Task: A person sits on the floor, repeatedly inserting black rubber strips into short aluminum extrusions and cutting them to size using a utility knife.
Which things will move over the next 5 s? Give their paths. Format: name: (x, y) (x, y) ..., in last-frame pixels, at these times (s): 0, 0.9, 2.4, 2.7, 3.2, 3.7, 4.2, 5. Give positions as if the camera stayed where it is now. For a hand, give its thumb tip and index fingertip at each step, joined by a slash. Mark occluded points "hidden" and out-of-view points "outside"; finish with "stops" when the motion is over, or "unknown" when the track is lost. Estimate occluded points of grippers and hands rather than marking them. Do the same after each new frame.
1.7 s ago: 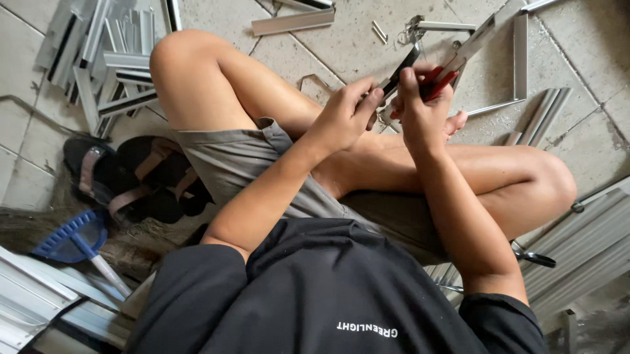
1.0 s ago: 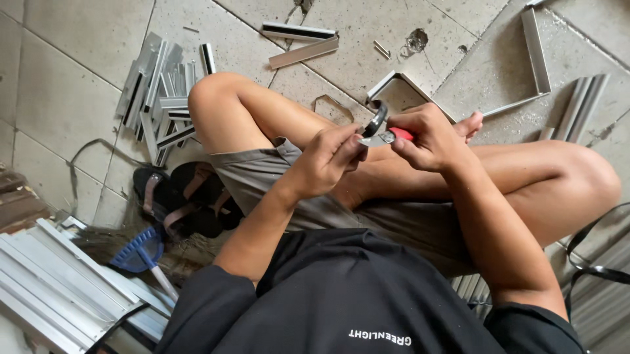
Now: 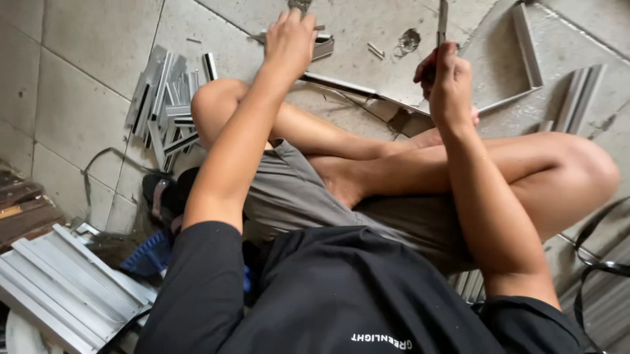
red utility knife: (441, 39) (490, 43) (438, 60) (422, 79) (420, 95) (417, 99) (418, 102) (455, 142)
long black rubber strip: (382, 98) (418, 41) (393, 73) (348, 46) (366, 106) (362, 113) (360, 113) (389, 139)
short aluminum extrusion: (285, 31) (296, 5) stops
short aluminum extrusion: (338, 86) (361, 83) (383, 137) (360, 102) (331, 71) (317, 74) (312, 73) (344, 78)
short aluminum extrusion: (408, 106) (476, 33) (409, 56) (381, 49) (312, 33) (299, 20) (289, 21) (307, 19)
short aluminum extrusion: hidden hidden hidden hidden (409, 35) (380, 5) outside outside
left hand: (316, 32)/(310, 26) (408, 60)/(397, 74) (393, 100)/(405, 111) (353, 66)/(369, 68) (302, 46)/(319, 41) (279, 45)/(296, 41) (273, 45)/(290, 40) (312, 46)/(326, 44)
right hand: (450, 48)/(419, 81) (445, 40)/(438, 25) (400, 76)/(395, 70) (386, 93)/(387, 100) (381, 113)/(385, 126) (378, 116)/(386, 131) (379, 121)/(395, 137) (410, 157)/(414, 167)

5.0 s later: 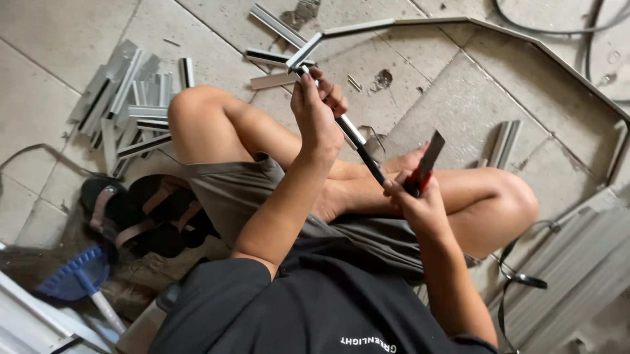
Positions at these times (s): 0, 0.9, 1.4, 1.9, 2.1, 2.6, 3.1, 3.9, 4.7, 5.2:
red utility knife: (423, 172) (415, 124) (360, 100) (383, 99) (389, 97) (393, 91) (410, 87) (397, 103) (391, 111) (367, 109)
long black rubber strip: (370, 165) (358, 201) (331, 131) (340, 131) (344, 131) (352, 120) (368, 115) (361, 121) (352, 113) (320, 104)
short aluminum extrusion: (332, 106) (355, 163) (330, 176) (329, 174) (333, 173) (338, 170) (346, 167) (344, 177) (339, 174) (322, 148)
short aluminum extrusion: (305, 50) (337, 94) (335, 95) (357, 84) (361, 83) (368, 71) (384, 69) (356, 70) (333, 70) (314, 72)
short aluminum extrusion: (358, 28) (354, 49) (360, 40) (382, 25) (385, 25) (386, 25) hidden hidden hidden hidden
left hand: (305, 74)/(319, 74) (357, 128)/(369, 128) (335, 139)/(346, 145) (337, 141)/(346, 153) (343, 142)/(350, 154) (351, 136)/(357, 146) (352, 162)/(360, 170) (342, 178)/(349, 189) (336, 184)/(342, 198) (323, 158)/(333, 173)
right hand: (384, 182)/(387, 191) (383, 128)/(379, 128) (333, 114)/(335, 116) (346, 105)/(351, 112) (353, 101)/(356, 108) (359, 92)/(362, 101) (378, 82)/(377, 89) (365, 98)/(363, 105) (356, 109)/(357, 115) (336, 109)/(332, 110)

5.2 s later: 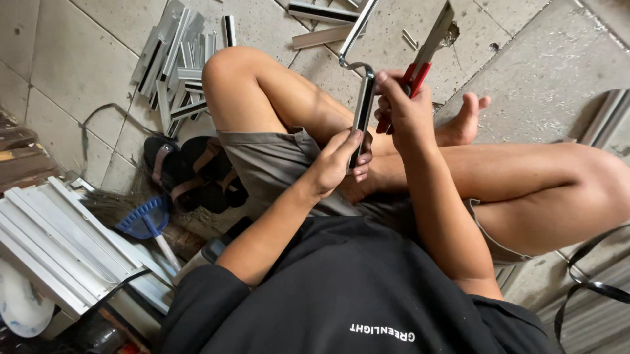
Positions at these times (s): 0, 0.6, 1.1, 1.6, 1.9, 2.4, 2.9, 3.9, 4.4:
short aluminum extrusion: (361, 118) (358, 126) (361, 129) (357, 125) (360, 127) (359, 130) (352, 131) (358, 129) (361, 128)
short aluminum extrusion: (357, 28) (356, 34) (362, 39) (357, 35) (363, 37) (365, 38) (356, 37) stops
left hand: (361, 130)/(372, 146) (361, 110)/(366, 130) (363, 110)/(368, 132) (359, 109)/(366, 130) (363, 109)/(369, 132) (360, 110)/(367, 133) (355, 111)/(361, 134) (362, 110)/(367, 134) (364, 108)/(369, 133)
right hand: (380, 73)/(377, 74) (370, 74)/(371, 83) (373, 80)/(384, 92) (373, 75)/(383, 90) (375, 79)/(385, 87) (372, 84)/(381, 94) (367, 82)/(369, 93) (374, 78)/(378, 88) (377, 72)/(380, 92)

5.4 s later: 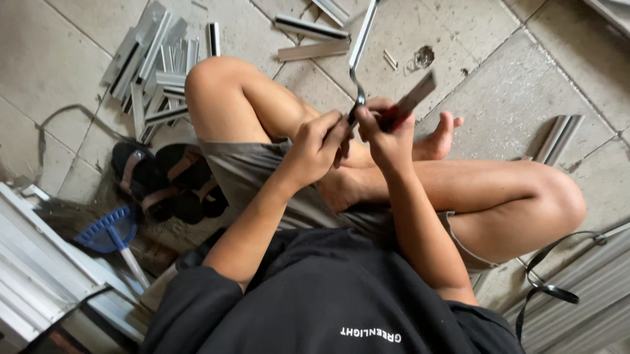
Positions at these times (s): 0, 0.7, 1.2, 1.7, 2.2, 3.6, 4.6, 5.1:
red utility knife: (402, 110) (350, 145) (350, 149) (351, 151) (366, 106) (428, 78) (478, 91) (437, 96)
long black rubber strip: (359, 91) (341, 115) (345, 117) (350, 118) (288, 75) (394, 31) (425, 98) (401, 80)
short aluminum extrusion: (345, 133) (314, 147) (315, 151) (318, 153) (303, 146) hidden hidden hidden
short aluminum extrusion: (362, 34) (349, 57) (353, 61) (358, 64) (321, 30) (437, 5) (375, 153) (363, 142)
short aluminum extrusion: hidden outside (398, 2) (402, 6) (404, 2) outside (488, 52) (440, 45)
left hand: (348, 119)/(347, 142) (323, 133)/(321, 158) (324, 137)/(324, 161) (325, 144)/(323, 169) (297, 156)/(311, 165) (379, 40)/(377, 44) (409, 123)/(404, 141) (390, 110)/(389, 126)
right hand: (359, 108)/(362, 111) (342, 157)/(353, 153) (347, 162)/(359, 155) (350, 171)/(352, 152) (360, 104)/(360, 125) (413, 61)/(393, 64) (449, 77)/(445, 88) (397, 92)/(389, 94)

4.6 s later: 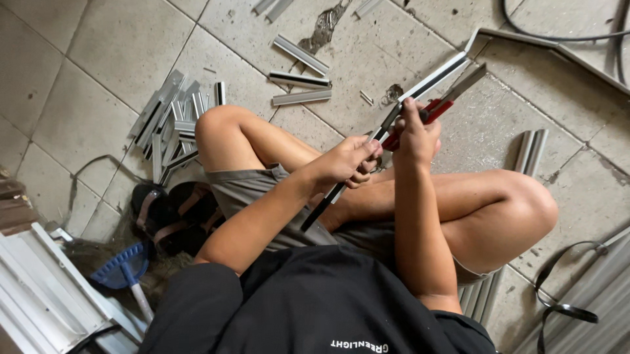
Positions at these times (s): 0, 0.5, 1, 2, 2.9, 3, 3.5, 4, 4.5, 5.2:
red utility knife: (435, 109) (400, 116) (410, 115) (416, 110) (400, 112) stops
long black rubber strip: (390, 118) (369, 106) (382, 99) (381, 120) (363, 98) (362, 98) (364, 98) (361, 99) stops
short aluminum extrusion: (352, 167) (343, 160) (354, 163) (360, 175) (348, 154) (348, 153) (346, 152) (345, 153) (342, 155) (338, 155)
short aluminum extrusion: (433, 77) (395, 75) (398, 62) (393, 66) (373, 64) (372, 64) (373, 64) (373, 67) (374, 67) (379, 61)
left hand: (378, 139)/(376, 154) (363, 131)/(364, 144) (365, 145)/(377, 152) (366, 161)/(372, 175) (355, 142)/(362, 147) (355, 142)/(363, 148) (353, 139)/(362, 146) (352, 141)/(359, 148) (350, 142)/(353, 150) (346, 146)/(351, 153)
right hand: (408, 100)/(408, 110) (366, 115)/(362, 118) (378, 110)/(375, 115) (386, 101)/(382, 104) (367, 111)/(365, 113) (367, 109)/(363, 113) (367, 107)/(363, 115) (366, 111)/(362, 120) (362, 111)/(362, 122) (356, 115)/(359, 122)

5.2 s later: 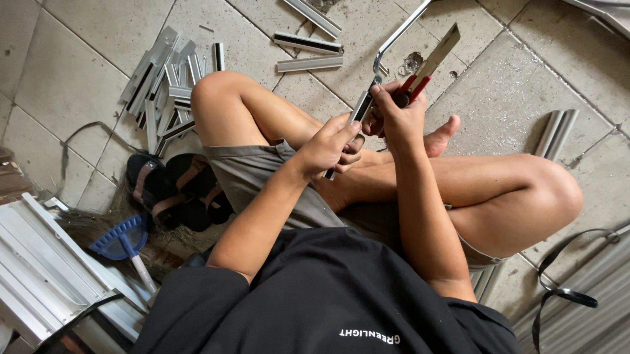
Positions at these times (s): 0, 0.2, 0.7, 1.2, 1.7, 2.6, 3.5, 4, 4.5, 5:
red utility knife: (417, 85) (416, 86) (415, 86) (416, 87) (416, 86) (412, 85) (408, 85) (403, 101) (354, 141) (356, 146)
long black rubber strip: (377, 73) (375, 71) (374, 71) (374, 71) (376, 71) (372, 72) (367, 69) (369, 76) (356, 106) (364, 115)
short aluminum extrusion: (349, 133) (350, 135) (349, 134) (349, 133) (348, 134) (346, 134) (349, 134) (342, 123) (321, 139) (318, 150)
short aluminum extrusion: (405, 25) (404, 24) (401, 25) (400, 27) (403, 26) (398, 27) (393, 28) (403, 26) (397, 66) (398, 77)
left hand: (359, 123)/(364, 131) (362, 124)/(362, 134) (357, 119)/(365, 133) (358, 118)/(367, 131) (359, 115)/(369, 130) (356, 115)/(362, 132) (358, 112)/(363, 135) (347, 113)/(352, 119) (328, 125)/(328, 148) (331, 137)/(337, 156)
right hand: (373, 88)/(375, 96) (373, 88)/(373, 95) (373, 87)/(372, 94) (372, 88)/(372, 96) (373, 88)/(373, 95) (368, 90)/(371, 96) (370, 85)/(369, 94) (363, 98)/(363, 102) (341, 155)/(340, 140) (351, 155)/(363, 151)

